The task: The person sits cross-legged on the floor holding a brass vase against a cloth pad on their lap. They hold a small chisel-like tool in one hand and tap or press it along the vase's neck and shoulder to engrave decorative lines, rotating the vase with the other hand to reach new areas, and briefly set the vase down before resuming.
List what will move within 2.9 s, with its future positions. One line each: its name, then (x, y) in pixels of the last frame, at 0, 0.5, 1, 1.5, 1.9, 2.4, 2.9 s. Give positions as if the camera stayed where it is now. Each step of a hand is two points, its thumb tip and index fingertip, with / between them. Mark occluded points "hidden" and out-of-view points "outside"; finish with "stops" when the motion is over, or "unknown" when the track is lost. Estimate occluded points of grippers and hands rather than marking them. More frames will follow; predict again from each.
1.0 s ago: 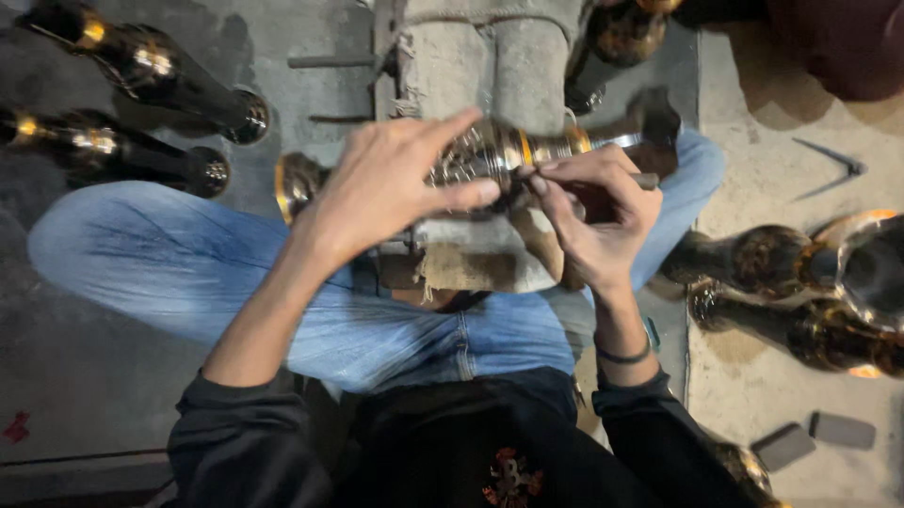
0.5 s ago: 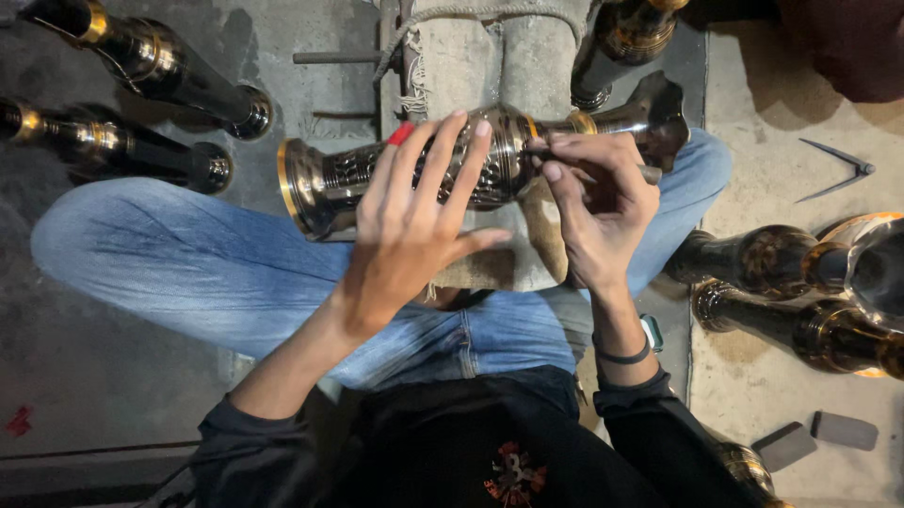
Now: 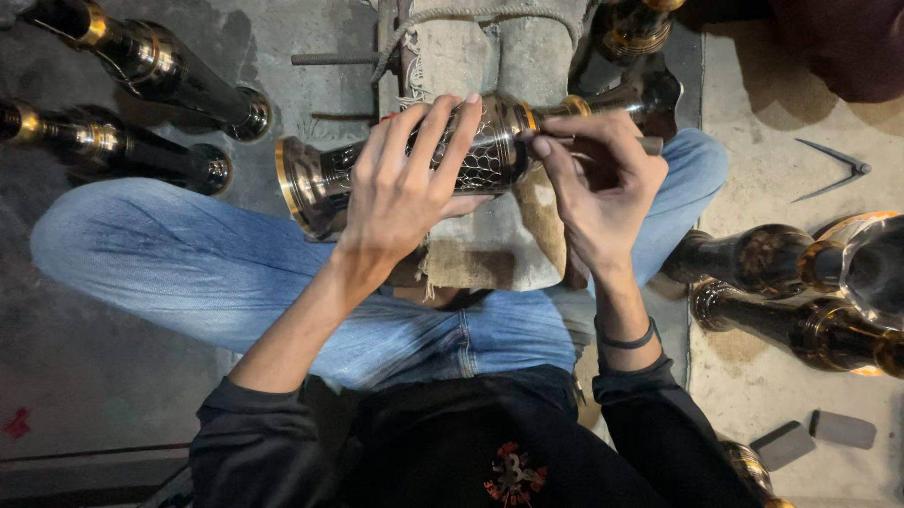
engraved black and brass vase: (480, 145) (495, 151) (527, 161) (575, 176) (645, 192) (597, 74) (659, 70)
small metal engraving chisel: (593, 143) (617, 134) (659, 151) (722, 187) (800, 227) (708, 91) (785, 142)
left hand: (471, 210)/(471, 103) (499, 213)/(491, 107) (524, 226)/(529, 114) (569, 241)/(583, 126) (637, 248)/(663, 130) (596, 136)/(605, 19) (641, 131)/(672, 28)
right hand: (540, 140)/(554, 127) (556, 130)/(567, 124) (594, 151)/(603, 141) (655, 189)/(668, 186) (728, 211)/(751, 205) (654, 93)/(669, 87) (778, 138)/(783, 128)

